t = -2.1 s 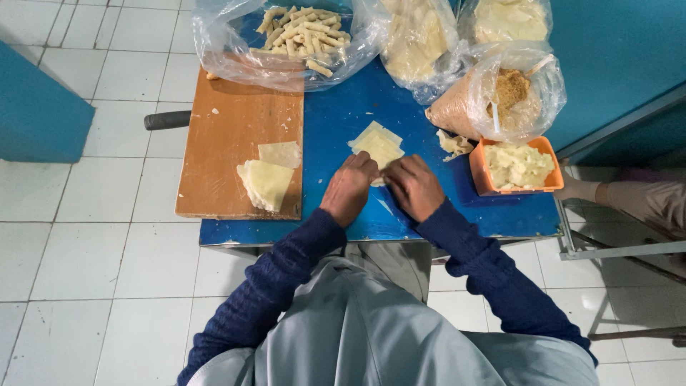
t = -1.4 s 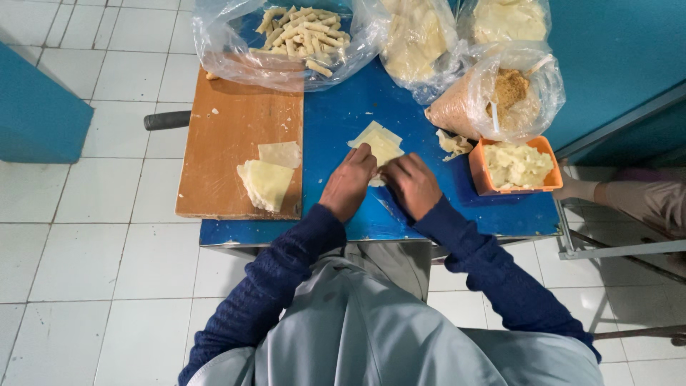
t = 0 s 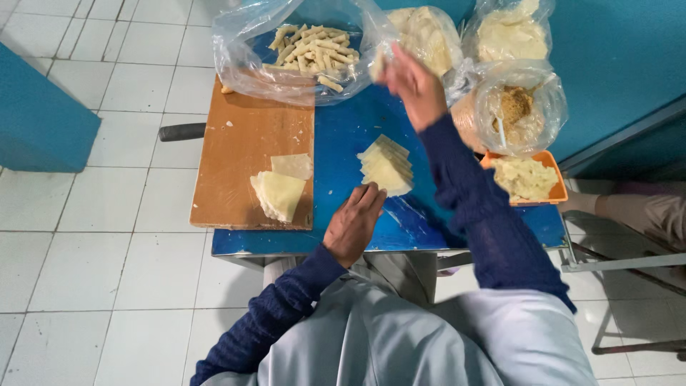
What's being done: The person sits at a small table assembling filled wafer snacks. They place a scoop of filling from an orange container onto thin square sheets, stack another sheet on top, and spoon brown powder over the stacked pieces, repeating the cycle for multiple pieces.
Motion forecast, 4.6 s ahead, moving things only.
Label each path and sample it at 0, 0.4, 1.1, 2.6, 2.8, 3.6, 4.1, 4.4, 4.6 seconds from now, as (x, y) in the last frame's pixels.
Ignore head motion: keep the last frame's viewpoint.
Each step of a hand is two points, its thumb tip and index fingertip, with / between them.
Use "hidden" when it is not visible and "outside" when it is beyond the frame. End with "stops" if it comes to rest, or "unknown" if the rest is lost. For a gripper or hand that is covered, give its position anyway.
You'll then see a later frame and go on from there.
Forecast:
white plastic spoon: (502, 131) (502, 131) (499, 129) (493, 142) (411, 171) (397, 178) (403, 174) (517, 141) (529, 123)
left hand: (380, 212)/(384, 193) (379, 213)/(385, 193) (376, 212)/(383, 192) (366, 191)/(358, 182) (366, 187)/(360, 182) (369, 183)/(365, 174) (373, 184)/(368, 174) (380, 191)/(375, 174) (377, 197)/(378, 175)
right hand: (380, 70)/(388, 29) (508, 118)/(516, 119) (493, 133)/(507, 115) (518, 159)/(510, 148) (439, 183)/(429, 174) (425, 178)/(413, 175) (431, 177)/(423, 171) (542, 159)/(537, 152) (555, 137)/(547, 130)

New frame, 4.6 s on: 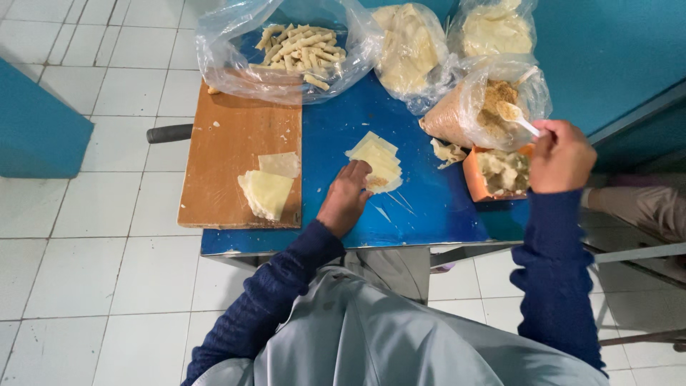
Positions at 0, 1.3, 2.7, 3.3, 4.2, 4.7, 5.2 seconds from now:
white plastic spoon: (518, 118) (503, 121) (503, 121) (503, 121) (499, 120) (492, 119) (498, 123)
thin pastry wrapper: (379, 173) (376, 167) (377, 166) (369, 156) hidden hidden hidden
left hand: (370, 195)/(369, 173) (373, 186)/(371, 179) (364, 171)/(364, 168) (367, 195)/(372, 178) (367, 195)/(371, 177) (365, 183)/(354, 169) (362, 178)/(358, 170)
right hand: (543, 131)/(535, 124) (386, 179)/(384, 175) (386, 184)/(379, 172) (376, 162)/(357, 136) (514, 133)/(522, 125) (503, 140)/(509, 133) (517, 142)/(517, 133)

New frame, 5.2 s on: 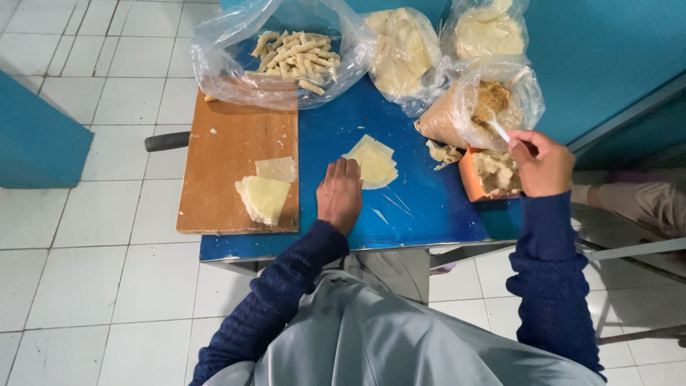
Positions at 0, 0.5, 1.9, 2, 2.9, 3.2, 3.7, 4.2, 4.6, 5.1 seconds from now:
white plastic spoon: (494, 123) (430, 160) (431, 153) (477, 143) (497, 129) stops
left hand: (361, 181)/(355, 173) (356, 181)/(352, 170) (367, 188)/(364, 168) (366, 190)/(366, 169) (361, 175)/(364, 164) (358, 175)/(364, 165) (364, 180)/(368, 171) (367, 166)/(368, 163) (367, 171)/(367, 170) (365, 161)/(366, 164)
right hand: (513, 142)/(513, 133) (460, 179)/(453, 170) (465, 166)/(460, 159) (506, 159)/(499, 152) (406, 200)/(393, 188) (399, 189)/(394, 174) (386, 182)/(382, 172) (381, 168)/(378, 160) (377, 177)/(377, 168) (376, 171)/(375, 163)

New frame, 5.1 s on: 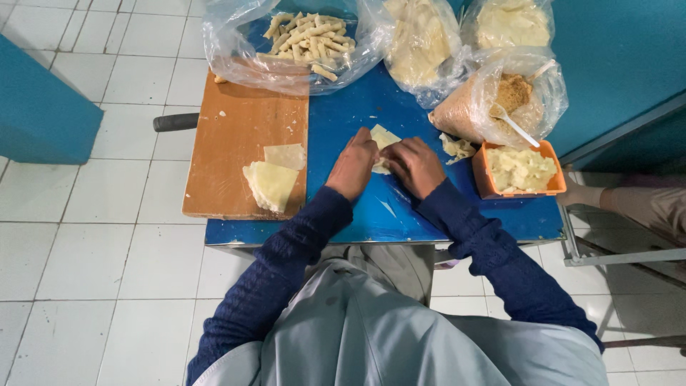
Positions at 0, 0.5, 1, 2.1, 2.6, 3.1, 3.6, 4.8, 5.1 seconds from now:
white plastic spoon: (513, 124) (513, 124) (513, 124) (513, 120) (509, 121) (518, 119) (421, 145) (393, 157) (394, 156)
thin pastry wrapper: (383, 151) (383, 151) (381, 143) (349, 25) stops
left hand: (375, 152)/(375, 155) (373, 155)/(374, 155) (369, 183)/(378, 162) (365, 186)/(379, 163) (363, 184)/(376, 163) (368, 179)/(377, 162) (369, 166)/(357, 153) (365, 152)/(365, 153) (365, 158)/(363, 150)
right hand: (385, 162)/(384, 154) (393, 168)/(383, 153) (393, 141)/(367, 116) (531, 124)/(531, 118) (528, 133)/(531, 132) (539, 135)/(538, 129) (445, 156)/(443, 151) (419, 157)/(416, 154) (421, 155)/(418, 153)

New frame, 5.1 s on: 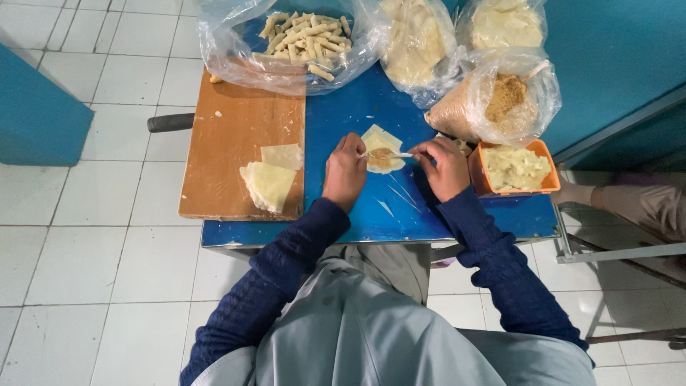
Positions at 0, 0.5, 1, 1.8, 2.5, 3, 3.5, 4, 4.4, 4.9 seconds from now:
white plastic spoon: (390, 155) (506, 127) stops
thin pastry wrapper: (383, 158) (383, 158) (383, 158) (383, 157) (379, 155) (379, 148) (381, 148) (381, 148) (373, 140) (377, 135)
left hand: (361, 158)/(359, 150) (369, 172)/(368, 153) (366, 166)/(371, 150) (371, 174)/(374, 152) (374, 176)/(375, 152) (369, 148)/(373, 146) (373, 152)/(372, 153) (368, 148)/(370, 148) (366, 174)/(374, 159) (372, 179)/(379, 159)
right hand: (417, 155)/(414, 152) (532, 148)/(530, 142) (455, 155)/(446, 151) (401, 161)/(407, 158) (391, 164)/(391, 157) (385, 152)/(385, 147) (381, 162)/(384, 153) (390, 159)/(381, 147) (388, 145)/(374, 125) (381, 136)/(367, 108)

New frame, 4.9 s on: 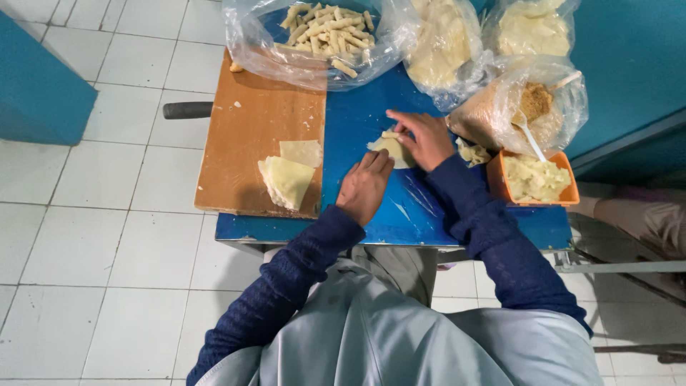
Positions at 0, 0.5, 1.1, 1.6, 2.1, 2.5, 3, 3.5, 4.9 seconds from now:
white plastic spoon: (528, 134) (525, 131) (522, 127) (533, 127) (509, 119) (401, 150) (402, 152) (401, 151) (532, 123)
left hand: (382, 178)/(390, 159) (379, 179)/(389, 159) (373, 177)/(384, 157) (371, 176)/(383, 158) (374, 162)/(363, 148) (373, 153)/(370, 148) (374, 152)/(374, 145) (378, 154)/(374, 145) (379, 164)/(385, 144)
right hand: (394, 136)/(383, 106) (486, 55)/(483, 41) (536, 143)/(537, 137) (554, 142)/(549, 133) (530, 140)/(526, 128) (425, 152)/(421, 148) (427, 149)/(426, 147) (429, 148)/(426, 147) (425, 159)/(421, 149)

